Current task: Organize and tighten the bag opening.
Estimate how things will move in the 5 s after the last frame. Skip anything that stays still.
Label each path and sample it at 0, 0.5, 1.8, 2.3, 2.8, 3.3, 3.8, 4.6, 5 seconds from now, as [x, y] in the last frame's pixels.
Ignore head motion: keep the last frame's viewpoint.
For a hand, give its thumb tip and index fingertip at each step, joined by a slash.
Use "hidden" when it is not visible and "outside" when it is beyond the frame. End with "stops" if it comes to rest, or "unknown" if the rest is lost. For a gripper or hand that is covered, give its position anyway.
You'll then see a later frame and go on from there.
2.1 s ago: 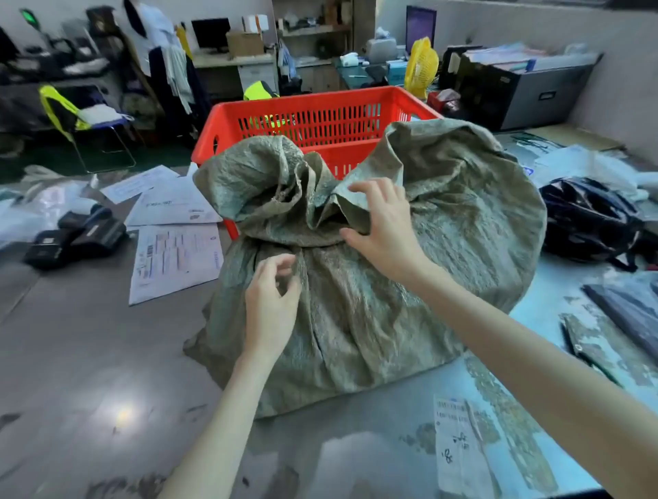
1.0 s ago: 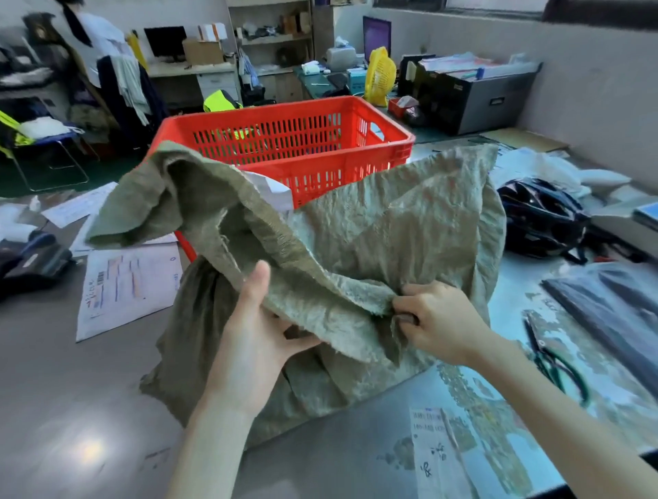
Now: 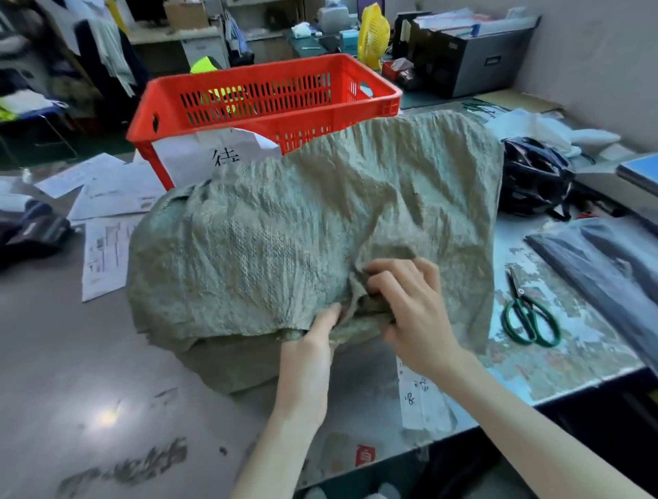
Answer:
green woven sack: [314, 247] [326, 258] [352, 280] [343, 283] [338, 273] [334, 272] [335, 273] [334, 280] [326, 275]
left hand: [338, 309]/[344, 305] [231, 326]/[225, 325] [304, 345]/[323, 343] [358, 314]/[364, 315] [365, 290]/[371, 288] [347, 278]/[349, 269] [358, 276]/[367, 278] [365, 261]/[365, 263] [363, 263]/[378, 272]
right hand: [394, 311]/[374, 285] [465, 316]/[448, 303] [451, 350]/[422, 351] [388, 397]/[360, 386] [369, 345]/[367, 329] [359, 309]/[356, 301] [361, 295]/[365, 281] [375, 299]/[407, 257] [370, 309]/[365, 290]

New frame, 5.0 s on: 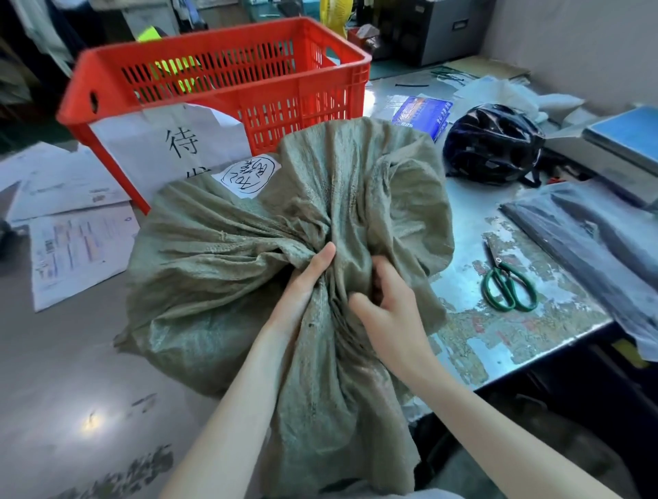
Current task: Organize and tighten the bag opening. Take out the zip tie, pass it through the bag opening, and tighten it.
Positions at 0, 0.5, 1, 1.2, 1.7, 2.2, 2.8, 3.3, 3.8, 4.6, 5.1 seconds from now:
green woven sack: [303, 262] [308, 261] [309, 261] [306, 263] [302, 260] [299, 259] [293, 257] [297, 266] [302, 274] [306, 276] [310, 281]
green-handled scissors: [504, 279] [504, 279] [504, 279] [504, 279] [504, 279] [504, 279] [504, 279] [504, 279] [504, 279] [487, 270] [467, 262]
left hand: [342, 247]/[358, 253] [356, 259]/[361, 255] [354, 256]/[377, 264] [346, 254]/[379, 265] [336, 224]/[379, 254] [354, 274]/[363, 287] [355, 284]/[353, 286] [369, 278]/[349, 293] [360, 279]/[341, 298] [356, 280]/[348, 304] [352, 278]/[347, 302]
right hand: [353, 295]/[347, 275] [363, 300]/[357, 293] [365, 302]/[362, 285] [333, 324]/[324, 307] [337, 336]/[319, 323] [404, 261]/[389, 254] [345, 240]/[346, 235] [351, 242]/[347, 230] [466, 265]/[456, 256] [467, 293]/[466, 281] [527, 280]/[533, 265]

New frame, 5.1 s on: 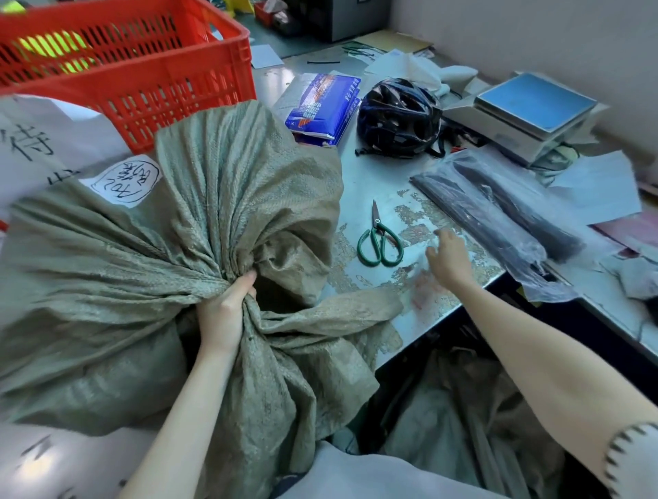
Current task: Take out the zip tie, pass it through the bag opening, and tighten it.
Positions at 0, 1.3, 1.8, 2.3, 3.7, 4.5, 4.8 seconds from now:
clear packet of black zip ties: [481, 228] [403, 231] [407, 243] [406, 247] [408, 239] stops
right hand: [431, 246]/[436, 232] [399, 265]/[402, 257] [428, 271]/[425, 263] [408, 306]/[416, 301] [445, 290]/[446, 291] [430, 311]/[436, 312] [421, 319]/[428, 318]

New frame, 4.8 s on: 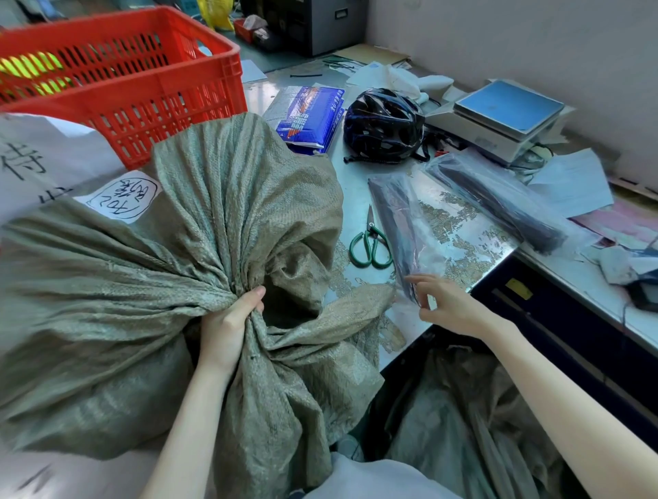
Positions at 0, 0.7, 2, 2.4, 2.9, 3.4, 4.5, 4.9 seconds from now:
clear packet of black zip ties: [404, 239] [405, 236] [408, 240] [384, 246] stops
single black zip tie: hidden hidden [426, 288] [427, 292] [414, 305] [432, 330] [419, 263] [353, 277]
left hand: [259, 290]/[256, 316] [259, 290]/[256, 315] [258, 291]/[256, 314] [257, 289]/[254, 315] [258, 290]/[256, 314] [258, 289]/[256, 313] [180, 343]/[215, 317] [213, 347]/[233, 339]
right hand: [423, 315]/[429, 314] [398, 286]/[397, 285] [433, 281]/[427, 283] [414, 249]/[407, 251] [370, 228]/[357, 238] [347, 227]/[318, 222] [298, 293]/[295, 295] [286, 292]/[280, 299]

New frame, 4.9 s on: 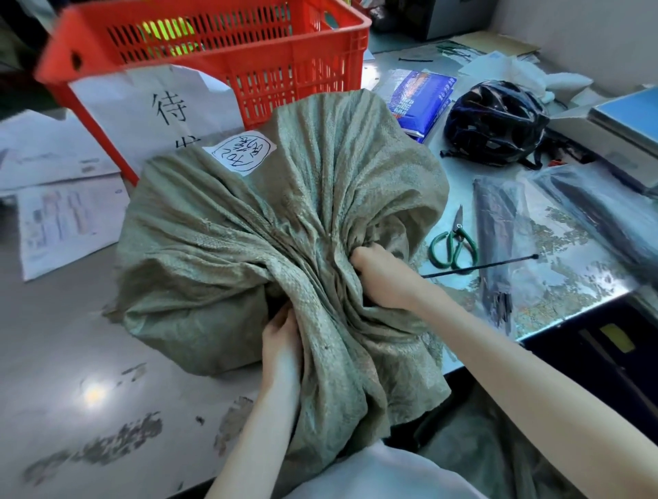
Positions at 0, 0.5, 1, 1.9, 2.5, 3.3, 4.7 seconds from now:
green woven sack: [288, 257] [289, 255] [291, 262] [291, 262] [291, 249] [284, 234] [282, 233]
single black zip tie: [447, 273] [437, 283] [256, 292] [382, 228] [382, 134] [313, 152] [304, 163]
left hand: [295, 304]/[313, 302] [300, 315]/[306, 308] [194, 309]/[197, 309] [225, 203]/[232, 215] [243, 199]/[244, 206] [293, 149]/[302, 158] [294, 170]/[300, 190]
right hand: [371, 271]/[368, 276] [368, 281]/[365, 294] [397, 259]/[404, 269] [418, 196]/[419, 196] [386, 117]/[386, 112] [319, 147]/[322, 149] [315, 166]/[312, 168]

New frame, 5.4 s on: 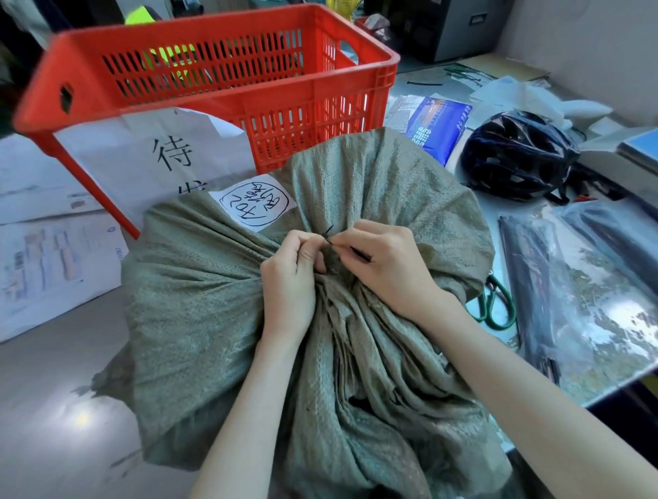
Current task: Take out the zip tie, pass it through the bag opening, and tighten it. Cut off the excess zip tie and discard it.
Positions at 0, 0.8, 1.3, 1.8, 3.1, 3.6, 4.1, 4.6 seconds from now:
green woven sack: [303, 303] [304, 304] [313, 299] [318, 303] [315, 311] [319, 311] [321, 313] [319, 319]
green-handled scissors: [493, 298] [493, 298] [493, 298] [493, 298] [493, 298] [489, 289] [485, 287] [506, 284]
single black zip tie: [331, 237] [340, 256] [350, 254] [387, 234] [369, 196] [378, 195] [350, 192] [329, 252]
left hand: [312, 234]/[324, 252] [316, 234]/[320, 250] [344, 251]/[341, 260] [352, 278]/[344, 286] [344, 280]/[342, 283] [341, 279]/[349, 266] [336, 283]/[348, 276] [333, 277]/[337, 282]
right hand: [338, 241]/[333, 244] [322, 230]/[323, 230] [367, 204]/[370, 207] [454, 142]/[483, 133] [507, 270]/[510, 257] [482, 309]/[484, 305] [483, 313]/[507, 292] [497, 288]/[501, 285]

